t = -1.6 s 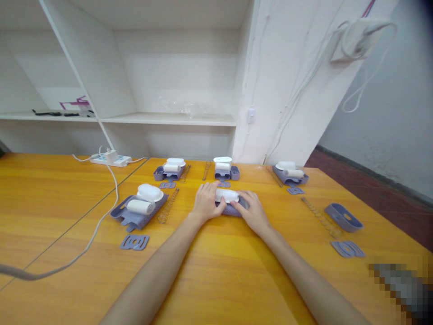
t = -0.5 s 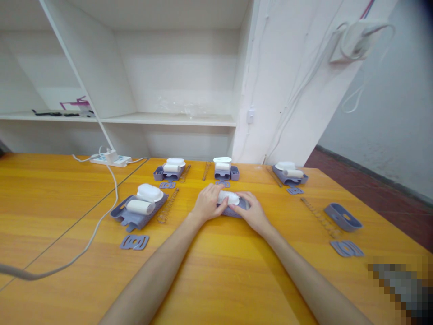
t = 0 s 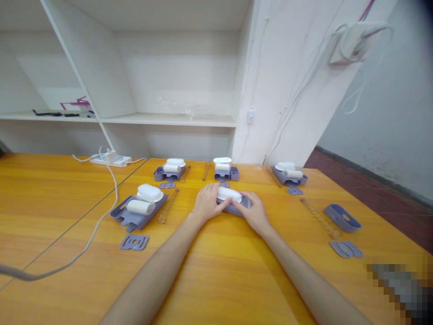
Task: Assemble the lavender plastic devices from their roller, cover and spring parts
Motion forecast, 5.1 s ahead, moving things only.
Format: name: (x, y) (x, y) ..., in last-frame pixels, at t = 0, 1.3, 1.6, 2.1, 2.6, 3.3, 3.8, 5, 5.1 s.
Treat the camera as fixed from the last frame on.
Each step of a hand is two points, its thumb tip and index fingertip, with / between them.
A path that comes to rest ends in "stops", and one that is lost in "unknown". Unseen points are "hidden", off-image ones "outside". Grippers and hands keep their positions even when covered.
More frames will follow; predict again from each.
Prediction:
lavender device body with white brush and roller: (229, 200) (232, 198) (234, 200) (236, 199) (233, 201) (226, 214) (233, 221) (231, 201) (231, 201)
left hand: (230, 199)/(222, 186) (230, 204)/(222, 191) (231, 205)/(223, 192) (231, 203)/(225, 193) (230, 199)/(223, 191) (227, 192)/(229, 194) (232, 201)/(231, 193) (242, 214)/(232, 189) (242, 213)/(232, 188)
right hand: (234, 202)/(238, 194) (238, 199)/(240, 192) (237, 200)/(241, 192) (237, 200)/(241, 193) (239, 198)/(240, 193) (238, 205)/(233, 201) (241, 200)/(237, 192) (246, 199)/(245, 196) (248, 197)/(248, 194)

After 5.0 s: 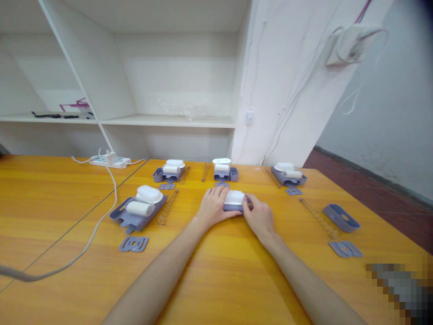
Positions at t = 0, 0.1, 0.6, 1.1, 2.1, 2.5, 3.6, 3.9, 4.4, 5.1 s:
lavender device body with white brush and roller: (231, 201) (231, 201) (230, 202) (230, 202) (229, 201) (226, 198) (225, 192) stops
long metal coil spring: (317, 218) (317, 218) (317, 218) (317, 218) (302, 214) (296, 213) (253, 189) (249, 195) (248, 202) (248, 193)
small slotted lavender plate: (346, 249) (346, 249) (346, 249) (346, 249) (346, 249) (332, 241) (243, 225) (240, 223) (247, 213) (241, 212)
left hand: (241, 214)/(231, 189) (241, 214)/(231, 189) (241, 213)/(231, 189) (240, 212)/(230, 189) (240, 211)/(230, 188) (237, 205)/(227, 187) (256, 241)/(244, 222) (252, 232)/(244, 218) (244, 222)/(248, 220) (241, 221)/(243, 207)
right hand: (245, 199)/(245, 196) (247, 198)/(247, 195) (271, 195)/(276, 189) (288, 199)/(290, 195) (288, 214)/(295, 206) (289, 222)/(293, 224) (253, 194)/(259, 186) (252, 198)/(252, 193) (247, 202)/(250, 191) (248, 200)/(252, 190)

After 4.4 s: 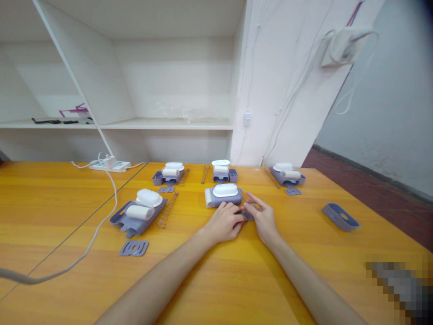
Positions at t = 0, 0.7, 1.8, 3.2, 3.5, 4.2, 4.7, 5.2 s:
long metal coil spring: (244, 204) (245, 195) (260, 195) (258, 201) (256, 202) (253, 206) stops
small slotted lavender plate: (246, 215) (240, 214) (235, 206) stops
left hand: (243, 224)/(247, 221) (240, 222)/(242, 208) (237, 207)/(237, 202) (237, 207)/(237, 203) (235, 208)/(235, 202) (231, 209)/(234, 200) (234, 206)/(235, 199) (235, 207)/(236, 200)
right hand: (246, 204)/(249, 192) (247, 201)/(251, 191) (243, 202)/(245, 198) (240, 203)/(245, 202) (238, 205)/(242, 201) (234, 209)/(237, 200) stops

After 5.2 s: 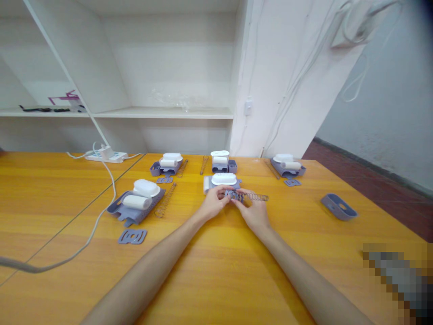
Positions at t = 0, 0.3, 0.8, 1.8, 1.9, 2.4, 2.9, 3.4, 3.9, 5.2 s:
long metal coil spring: (252, 196) (252, 191) (248, 183) (249, 190) (247, 192) (247, 186) (250, 188) (249, 189) (242, 191) (239, 187)

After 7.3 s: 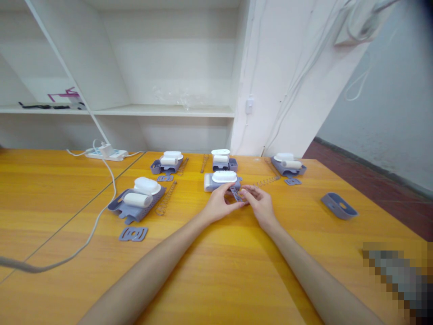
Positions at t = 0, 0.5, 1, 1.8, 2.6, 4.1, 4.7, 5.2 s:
long metal coil spring: (259, 184) (260, 188) (260, 187) (260, 190) (258, 193) (254, 196) (252, 195) (259, 193)
left hand: (245, 204)/(238, 184) (244, 204)/(236, 183) (244, 203)/(236, 183) (243, 204)/(237, 185) (238, 196)/(238, 185) (238, 200)/(237, 187) (236, 193)/(236, 185) (233, 190)/(233, 185)
right hand: (243, 191)/(243, 188) (242, 192)/(243, 190) (243, 192)/(244, 188) (241, 194)/(241, 189) (239, 195)/(239, 191) (236, 199)/(236, 193) (235, 198)/(235, 192) (239, 195)/(237, 192)

